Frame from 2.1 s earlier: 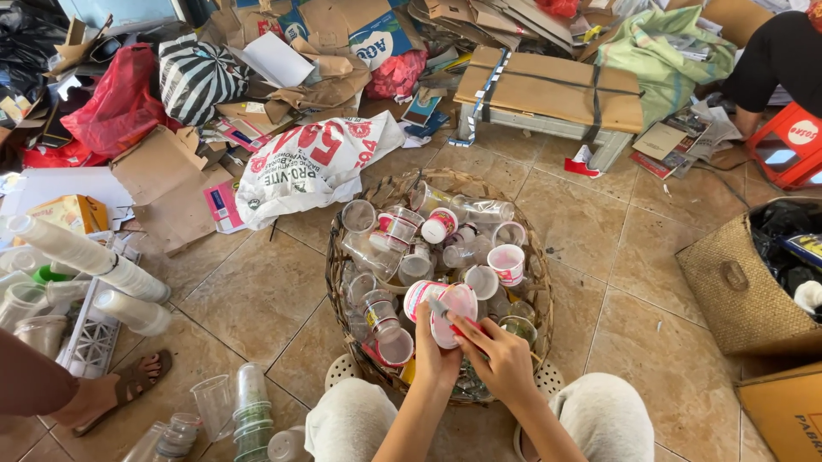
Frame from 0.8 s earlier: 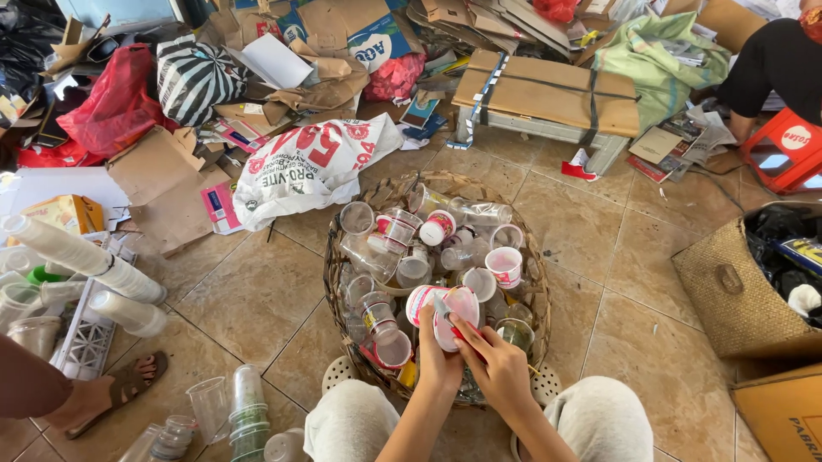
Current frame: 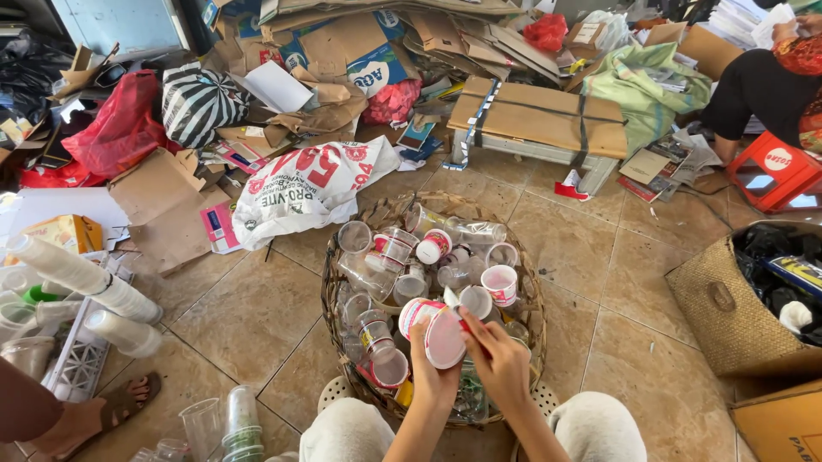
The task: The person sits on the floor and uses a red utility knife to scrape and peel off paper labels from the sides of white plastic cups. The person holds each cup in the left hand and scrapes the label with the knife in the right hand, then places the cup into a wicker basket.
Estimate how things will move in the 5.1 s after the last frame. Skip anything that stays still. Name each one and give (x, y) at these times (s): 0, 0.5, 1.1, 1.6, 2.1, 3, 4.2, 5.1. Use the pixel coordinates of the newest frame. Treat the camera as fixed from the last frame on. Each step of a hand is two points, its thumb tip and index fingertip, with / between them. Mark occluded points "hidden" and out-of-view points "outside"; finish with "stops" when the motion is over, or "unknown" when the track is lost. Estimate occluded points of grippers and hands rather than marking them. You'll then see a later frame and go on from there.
white plastic cup with pink label: (433, 329) (422, 316) (437, 313) (406, 306) (406, 308) (436, 321) (438, 323) (442, 335)
red utility knife: (465, 326) (493, 330) (510, 330) (481, 339) (484, 319) (453, 355) (454, 358) (461, 351)
left hand: (419, 323)/(439, 312) (429, 320)/(414, 302) (468, 331)/(413, 281) (438, 311)/(379, 284) (405, 303)/(381, 296) (424, 316)/(443, 315) (428, 315)/(447, 321) (436, 319)/(455, 326)
right hand: (461, 340)/(460, 314) (472, 341)/(495, 288) (473, 341)/(491, 311) (465, 354)/(471, 316) (483, 329)/(483, 301) (448, 364)/(438, 343) (447, 373)/(435, 357) (454, 363)/(445, 343)

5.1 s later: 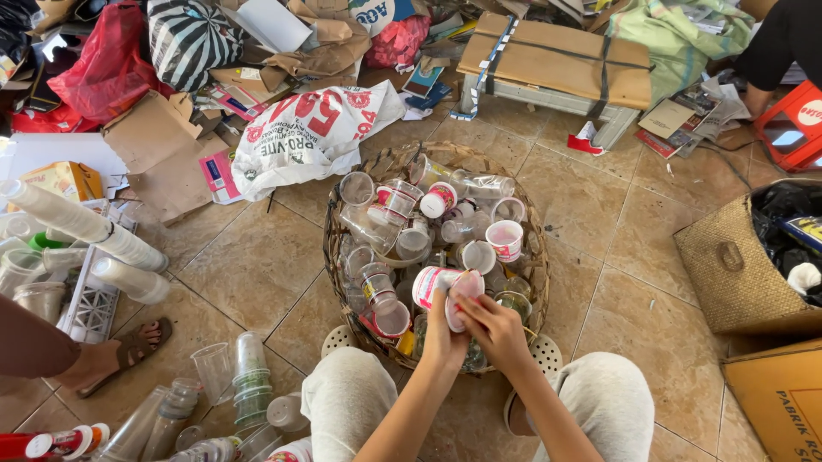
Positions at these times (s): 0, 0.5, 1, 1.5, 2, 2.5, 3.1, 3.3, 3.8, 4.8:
white plastic cup with pink label: (446, 291) (447, 282) (448, 280) (438, 282) (440, 280) (441, 278) (431, 273) (418, 268) (452, 276) (441, 284)
red utility knife: (465, 308) (461, 310) (462, 307) (478, 294) (480, 294) (479, 299) (485, 305) (497, 301) (495, 308) (497, 314)
left hand: (440, 276)/(459, 283) (436, 270)/(457, 274) (434, 273)/(457, 273) (438, 282)/(455, 273) (436, 285)/(457, 276) (440, 282)/(458, 275) (413, 276)/(438, 259) (398, 271)/(427, 247) (439, 271)/(457, 259) (451, 270)/(425, 270)
right hand: (457, 319)/(449, 299) (459, 318)/(445, 301) (462, 316)/(453, 298) (465, 305)/(470, 274) (469, 305)/(473, 277) (467, 309)/(471, 281) (477, 312)/(480, 284) (494, 309)/(495, 275) (484, 313)/(487, 280) (488, 313)/(471, 292)

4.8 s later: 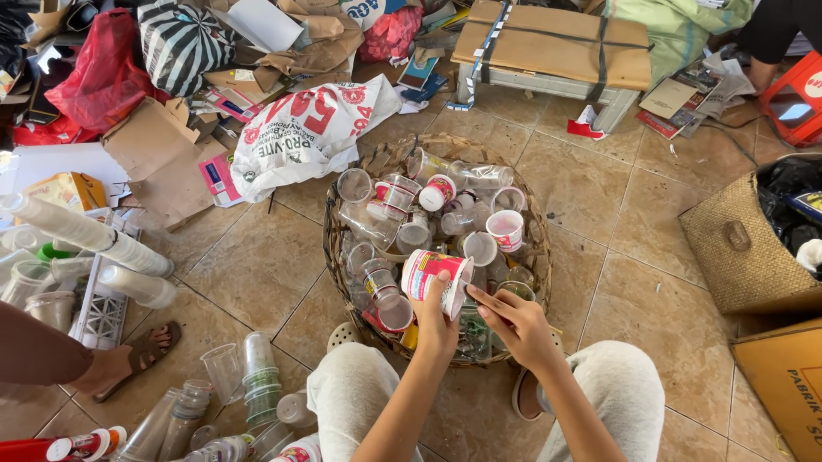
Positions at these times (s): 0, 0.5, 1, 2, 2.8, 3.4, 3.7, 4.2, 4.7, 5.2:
white plastic cup with pink label: (437, 278) (455, 283) (453, 304) (431, 279) (428, 281) (438, 288) (432, 285) (413, 275) (409, 278) (428, 291)
red utility knife: (492, 307) (514, 288) (526, 283) (500, 310) (495, 311) (503, 305) (499, 313) (500, 292) (515, 294) (500, 318)
left hand: (445, 264)/(420, 265) (477, 279)/(414, 262) (475, 319)/(440, 278) (456, 283)/(367, 269) (453, 287)/(375, 263) (466, 293)/(381, 265) (458, 287)/(379, 268) (432, 279)/(367, 250) (433, 284)/(347, 258) (465, 298)/(371, 260)
right hand: (483, 306)/(466, 286) (508, 287)/(495, 267) (521, 282)/(506, 260) (492, 305)/(476, 280) (489, 310)/(470, 288) (492, 301)/(478, 277) (488, 305)/(473, 280) (489, 285)/(485, 258) (520, 277)/(515, 249) (490, 321)/(482, 280)

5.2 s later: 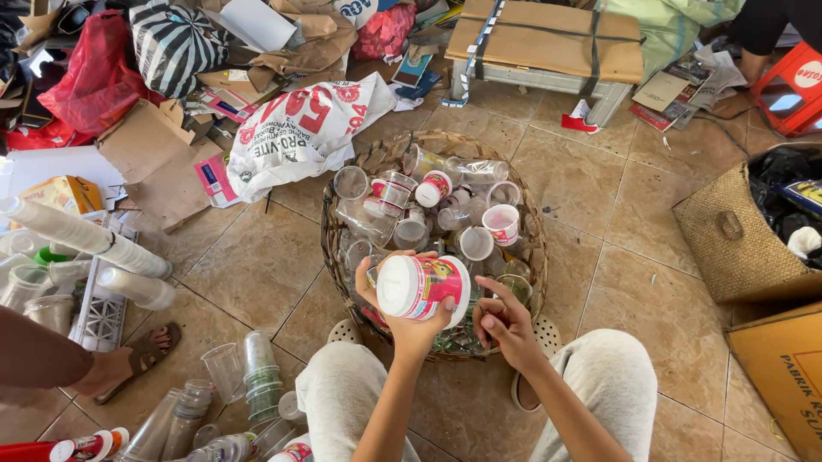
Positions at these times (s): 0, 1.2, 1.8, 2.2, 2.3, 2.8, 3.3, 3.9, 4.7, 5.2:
white plastic cup with pink label: (423, 287) (431, 289) (430, 291) (429, 292) (427, 292) (413, 294) (398, 288) (393, 286) (412, 289) (413, 290)
left hand: (460, 294)/(366, 258) (467, 296)/(380, 255) (465, 302)/(377, 257) (464, 302)/(376, 257) (463, 302)/(374, 256) (450, 307)/(361, 256) (435, 294)/(343, 260) (431, 290)/(337, 262) (446, 285)/(357, 269) (447, 281)/(366, 273)
right hand: (486, 317)/(477, 276) (484, 311)/(482, 282) (480, 318)/(477, 292) (480, 315)/(474, 293) (479, 314)/(473, 293) (486, 290)/(478, 273) (472, 323)/(474, 321) (473, 312)/(482, 308) (466, 304)/(454, 298) (459, 311)/(455, 307)

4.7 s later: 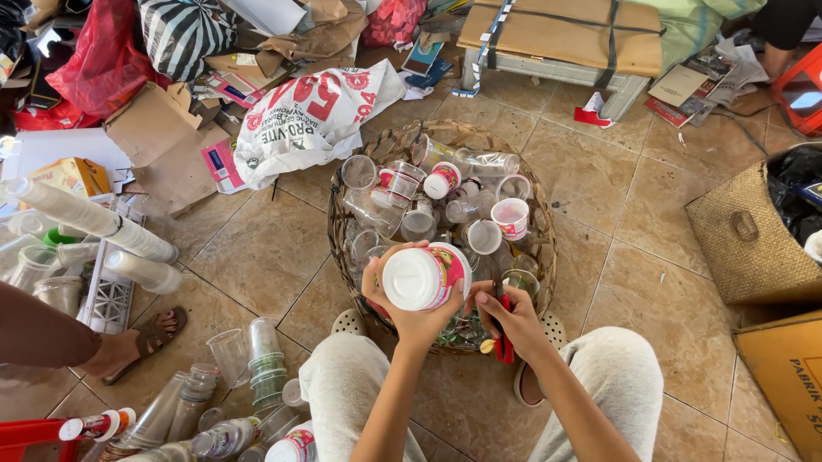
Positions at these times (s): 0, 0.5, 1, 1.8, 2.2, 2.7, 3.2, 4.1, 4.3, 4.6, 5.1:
white plastic cup with pink label: (425, 277) (427, 278) (422, 275) (434, 277) (430, 274) (436, 277) (438, 283) (453, 290) (451, 289) (449, 287) (424, 268)
left hand: (460, 275)/(372, 256) (461, 271)/(381, 259) (458, 270)/(373, 256) (469, 275)/(392, 260) (465, 271)/(387, 257) (467, 276)/(395, 257) (460, 327)/(395, 242) (483, 311)/(427, 252) (481, 309)/(425, 250) (469, 302)/(416, 242) (417, 248)/(403, 246)
right hand: (478, 294)/(466, 288) (470, 302)/(466, 298) (476, 296)/(473, 294) (473, 295)/(472, 294) (477, 294)/(472, 289) (478, 294)/(474, 291) (494, 286)/(486, 283) (499, 277)/(490, 294) (500, 280)/(494, 295) (500, 282)/(497, 295) (472, 300)/(472, 300)

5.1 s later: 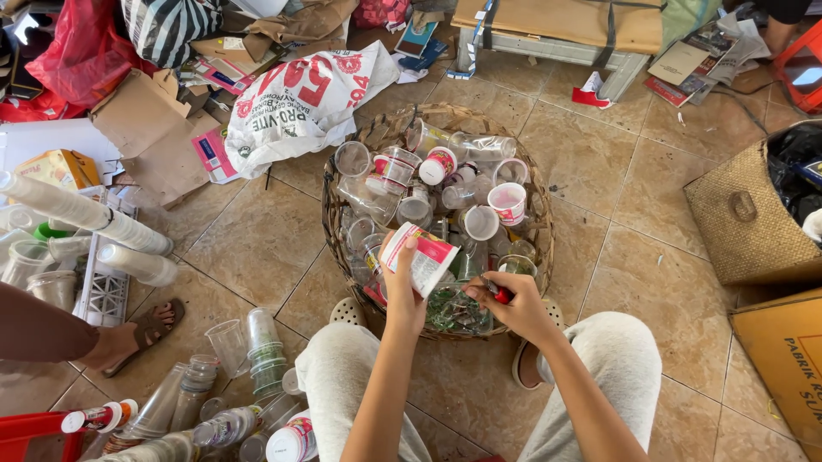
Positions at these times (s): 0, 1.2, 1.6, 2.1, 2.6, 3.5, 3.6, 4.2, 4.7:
white plastic cup with pink label: (419, 259) (451, 264) (456, 268) (454, 268) (454, 268) (452, 265) stops
left hand: (411, 239)/(397, 238) (438, 251)/(460, 252) (454, 263)/(445, 260) (453, 268)/(442, 265) (459, 264)/(441, 256) (460, 260)/(440, 253) (463, 261)/(440, 255) (457, 258)/(433, 249) (476, 273)/(393, 247)
right hand: (467, 291)/(468, 291) (461, 292)/(447, 273) (473, 280)/(462, 267) (470, 288)/(460, 280) (472, 281)/(461, 275) (466, 278)/(458, 269) (467, 277)/(463, 274) (466, 280)/(454, 269) (492, 282)/(480, 270)

